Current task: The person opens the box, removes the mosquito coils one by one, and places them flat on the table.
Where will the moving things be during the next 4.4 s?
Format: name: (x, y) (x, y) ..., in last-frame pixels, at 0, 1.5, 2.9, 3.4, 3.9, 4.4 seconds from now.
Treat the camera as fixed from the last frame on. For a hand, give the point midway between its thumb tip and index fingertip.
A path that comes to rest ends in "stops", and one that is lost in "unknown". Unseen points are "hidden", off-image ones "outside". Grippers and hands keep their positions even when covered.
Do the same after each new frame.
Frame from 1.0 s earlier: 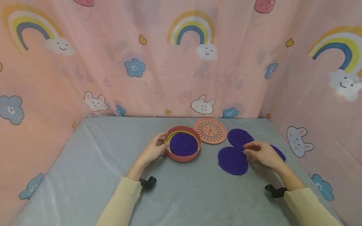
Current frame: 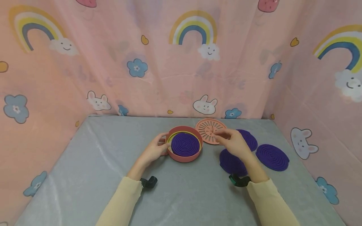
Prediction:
left hand: (175, 138) (177, 134) (190, 135) (188, 132) (187, 132) (184, 133)
right hand: (219, 134) (203, 139) stops

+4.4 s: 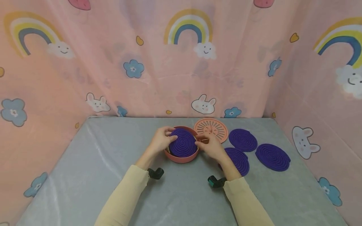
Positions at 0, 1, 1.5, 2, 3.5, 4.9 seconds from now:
purple mosquito coil: (183, 143) (166, 138) (148, 138) (130, 143) (117, 145) (117, 145)
left hand: (181, 133) (164, 127) (145, 128) (128, 132) (137, 124) (187, 134)

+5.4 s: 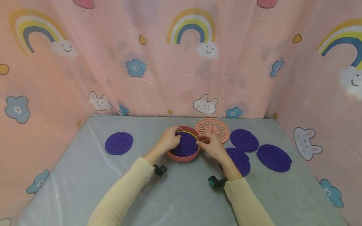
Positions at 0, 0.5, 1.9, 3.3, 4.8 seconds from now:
purple mosquito coil: (184, 144) (184, 143) (180, 136) (150, 139) (151, 142)
left hand: (187, 132) (185, 132) (179, 124) (148, 130) (170, 128)

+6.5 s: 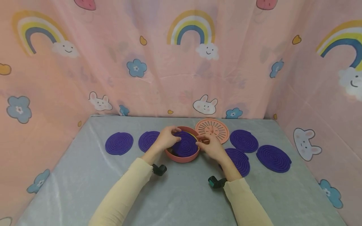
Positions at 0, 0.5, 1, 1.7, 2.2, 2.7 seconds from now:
purple mosquito coil: (184, 144) (184, 143) (177, 137) (154, 139) (138, 149) hidden
left hand: (186, 134) (187, 136) (180, 130) (155, 132) (139, 142) unknown

